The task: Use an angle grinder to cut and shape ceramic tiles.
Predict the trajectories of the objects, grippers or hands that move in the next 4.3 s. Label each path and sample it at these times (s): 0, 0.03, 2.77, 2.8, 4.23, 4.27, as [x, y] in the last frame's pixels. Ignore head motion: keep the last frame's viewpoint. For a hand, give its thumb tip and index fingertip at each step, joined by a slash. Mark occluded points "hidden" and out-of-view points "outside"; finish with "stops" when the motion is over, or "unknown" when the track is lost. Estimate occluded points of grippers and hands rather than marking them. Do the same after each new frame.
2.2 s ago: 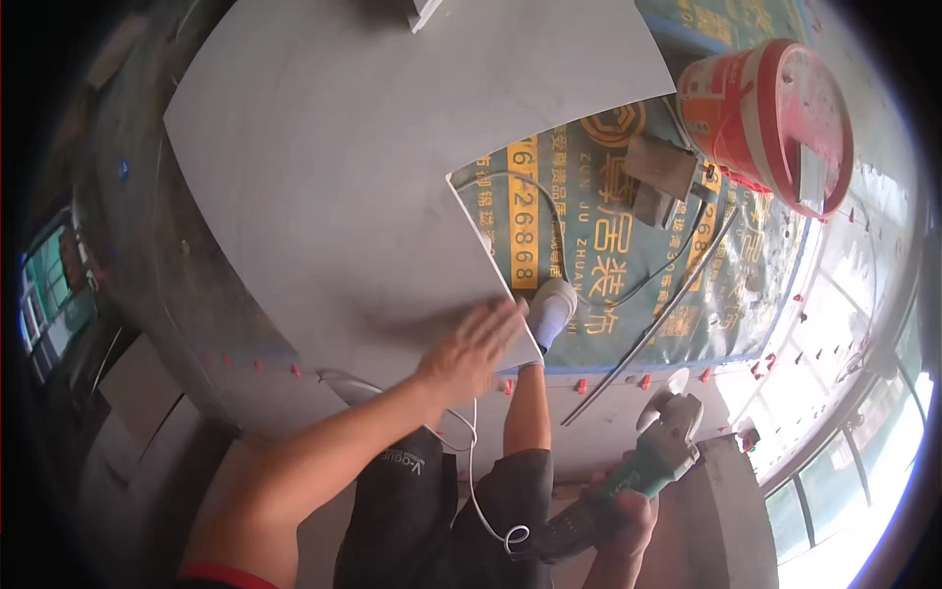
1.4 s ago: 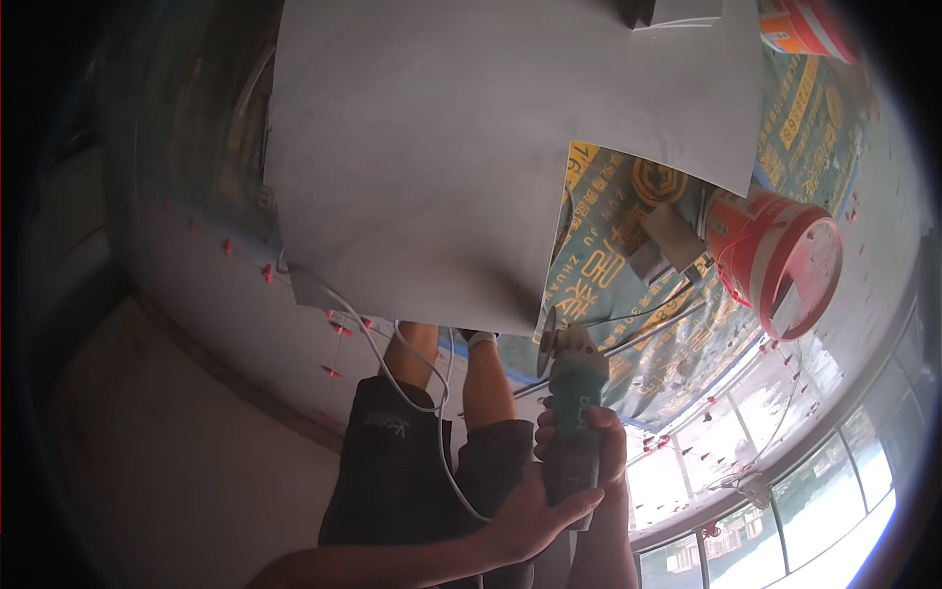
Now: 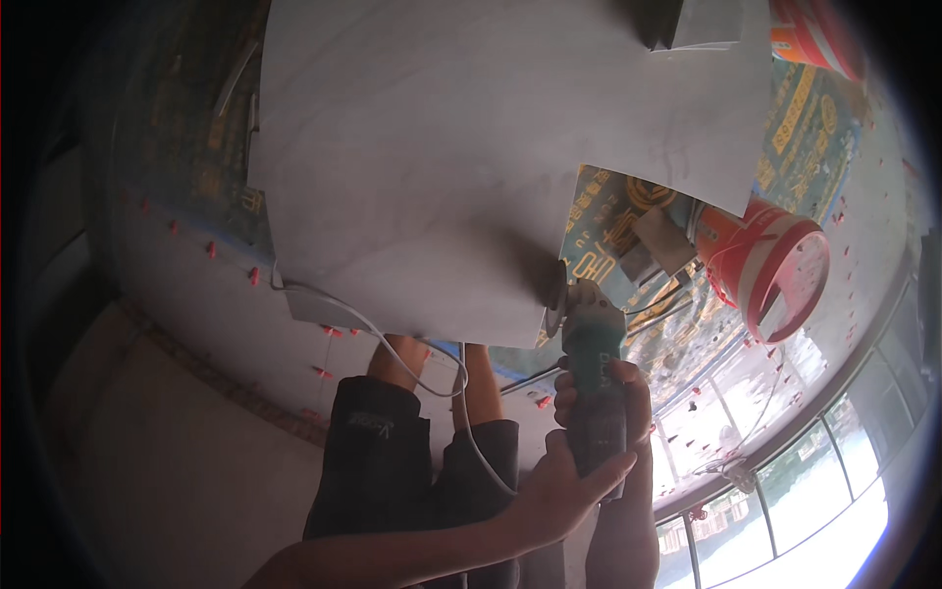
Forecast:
teal corded angle grinder: [593, 371] [593, 371] [623, 284] [623, 285] [569, 405] [568, 405]
left hand: [622, 460]/[597, 459] [623, 459]/[597, 459] [671, 379]/[607, 398] [671, 380]/[606, 399] [594, 481]/[565, 454] [592, 481]/[563, 454]
right hand: [617, 357]/[568, 359] [617, 357]/[568, 360] [652, 269]/[597, 274] [652, 268]/[596, 274] [591, 387]/[549, 391] [590, 388]/[548, 392]

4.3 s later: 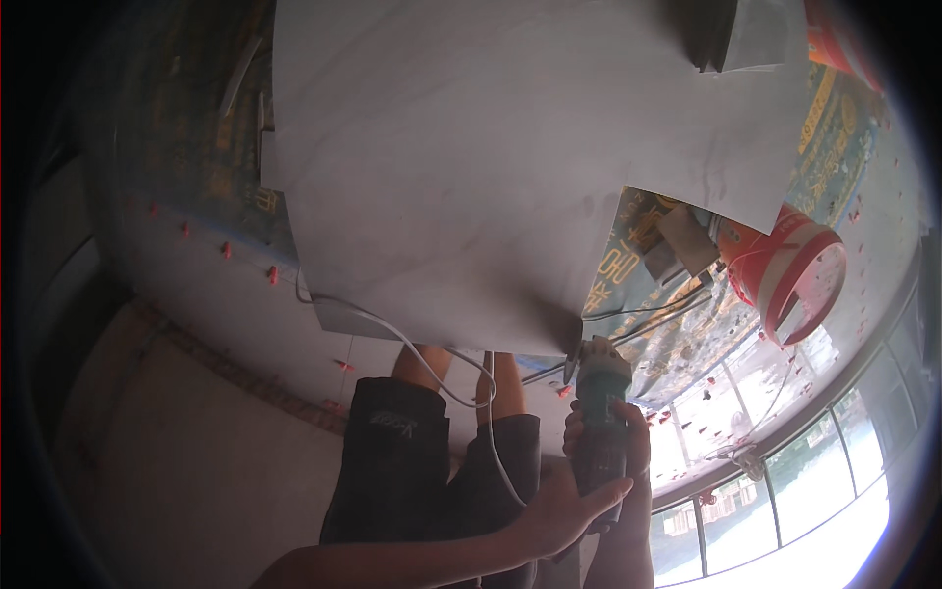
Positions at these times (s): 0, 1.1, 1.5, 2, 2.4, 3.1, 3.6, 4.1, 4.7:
teal corded angle grinder: [601, 412] [635, 456] [619, 472] [627, 468] [643, 465] [691, 380] [677, 336] [657, 450] [666, 393]
left hand: [621, 486]/[593, 456] [578, 508]/[573, 465] [551, 269]/[579, 237] [515, 412]/[526, 390] [543, 487]/[543, 471] [648, 429]/[659, 380] [695, 391]/[673, 333] [586, 530]/[587, 482] [568, 508]/[625, 405]
right hand: [621, 396]/[582, 400] [644, 476]/[618, 438] [627, 488]/[610, 453] [634, 483]/[615, 450] [652, 482]/[633, 447] [658, 396]/[685, 368] [641, 359]/[676, 336] [649, 472]/[631, 443] [681, 389]/[646, 342]

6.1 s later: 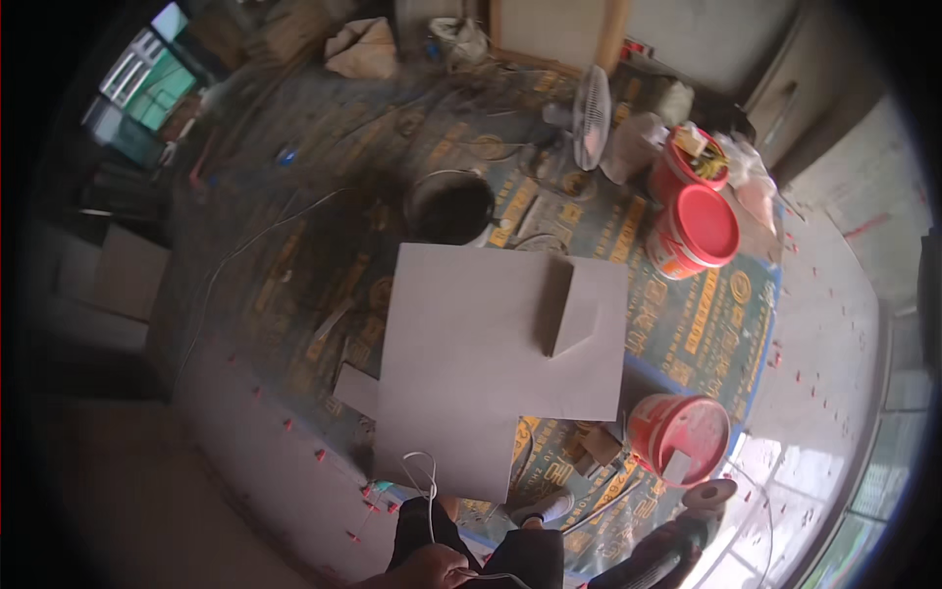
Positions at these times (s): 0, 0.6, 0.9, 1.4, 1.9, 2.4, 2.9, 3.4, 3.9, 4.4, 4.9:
teal corded angle grinder: [680, 536] [794, 527] [843, 478] [923, 277] [743, 57] [613, 169] [605, 324] [616, 375] [607, 372] [611, 379] [597, 376]
left hand: [471, 583]/[465, 569] [384, 548]/[377, 546] [342, 521]/[330, 526] [263, 309]/[259, 319] [633, 411]/[626, 417] [726, 335]/[718, 334] [680, 326]/[666, 313] [621, 377]/[617, 361] [614, 375]/[609, 363] [617, 385]/[612, 368] [606, 382]/[602, 364]
right hand: [705, 530]/[703, 540] [814, 530]/[808, 499] [871, 477]/[863, 434] unknown

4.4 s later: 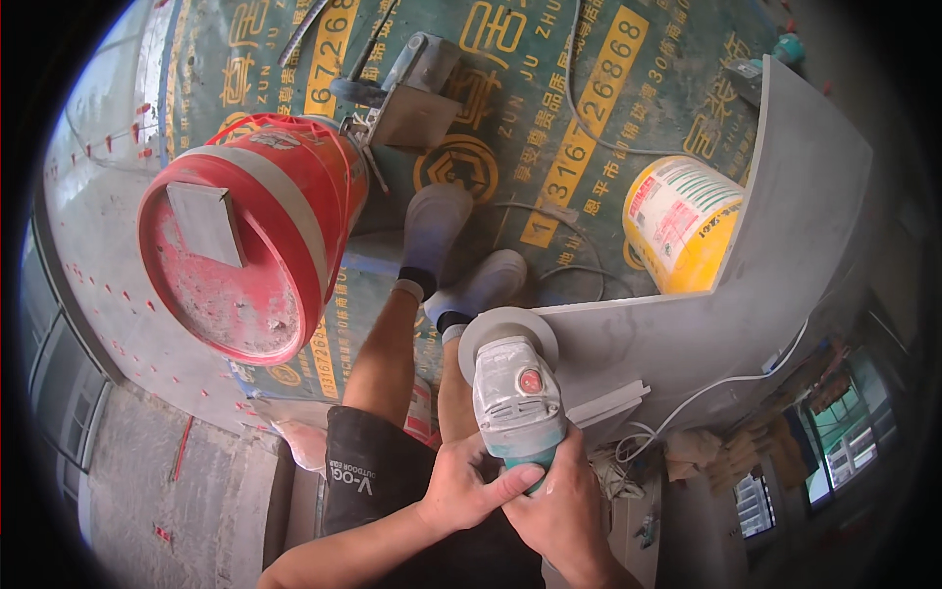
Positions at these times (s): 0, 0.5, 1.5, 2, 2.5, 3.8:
teal corded angle grinder: [518, 408] [551, 406] [538, 410] [589, 401] [631, 393] [681, 382]
left hand: [537, 472]/[530, 440] [566, 470]/[553, 440] [561, 467]/[549, 433] [609, 457]/[587, 426] [650, 449]/[618, 419] [699, 433]/[665, 408]
right hand: [504, 481]/[552, 423] [522, 472]/[573, 426] [517, 462]/[569, 415] [561, 452]/[609, 413] [601, 444]/[642, 411] [644, 434]/[684, 399]

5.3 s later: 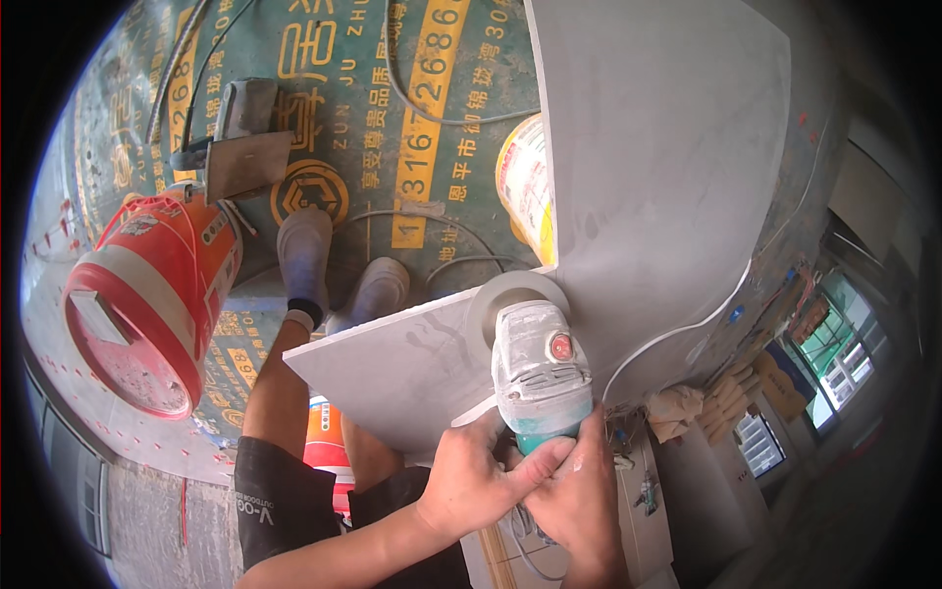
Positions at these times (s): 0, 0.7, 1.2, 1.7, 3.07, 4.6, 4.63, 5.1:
teal corded angle grinder: [542, 381] [557, 376] [543, 383] [530, 390] [504, 397] [373, 429] [378, 428] [482, 404]
left hand: [568, 449]/[535, 424] [583, 441]/[547, 418] [569, 445]/[536, 423] [552, 457]/[519, 427] [517, 464]/[485, 436] [390, 490]/[396, 460] [395, 490]/[399, 460] [493, 471]/[468, 453]
right hand: [510, 456]/[565, 407] [513, 448]/[577, 396] [513, 455]/[567, 405] [496, 459]/[551, 414] [459, 460]/[519, 413] [375, 493]/[413, 445] [379, 493]/[416, 445] [442, 474]/[512, 426]

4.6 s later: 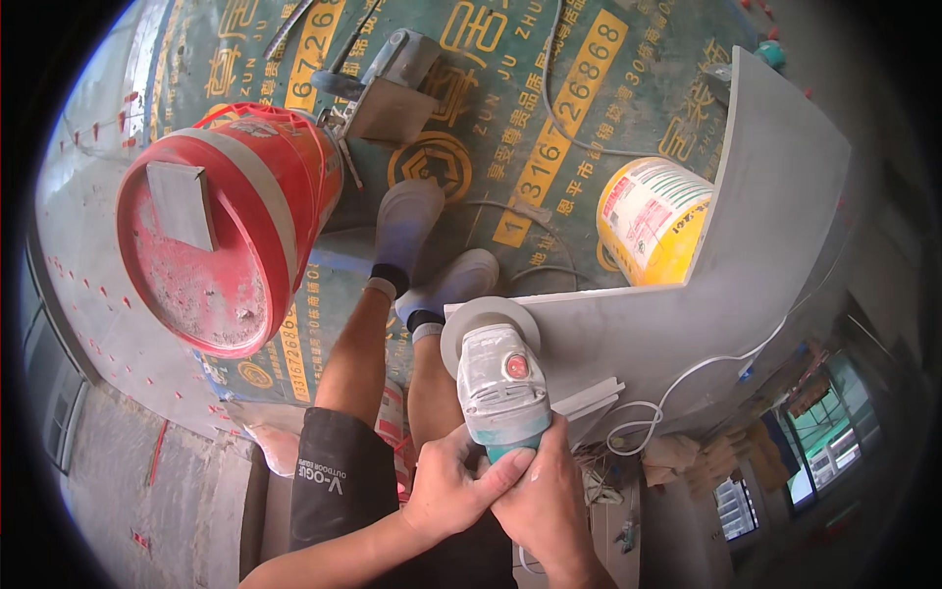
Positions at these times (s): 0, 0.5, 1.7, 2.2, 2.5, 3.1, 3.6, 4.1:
teal corded angle grinder: [503, 398] [606, 385] [583, 384] [651, 372] [660, 371] [668, 369] stops
left hand: [529, 456]/[511, 433] [621, 439]/[576, 431] [605, 438]/[563, 445] [682, 412]/[624, 436] [693, 410]/[632, 434] [696, 411]/[641, 431] stops
right hand: [487, 464]/[535, 418] [560, 446]/[619, 409] [561, 459]/[613, 423] [625, 447]/[669, 407] [633, 446]/[677, 408] [641, 442]/[685, 408] stops

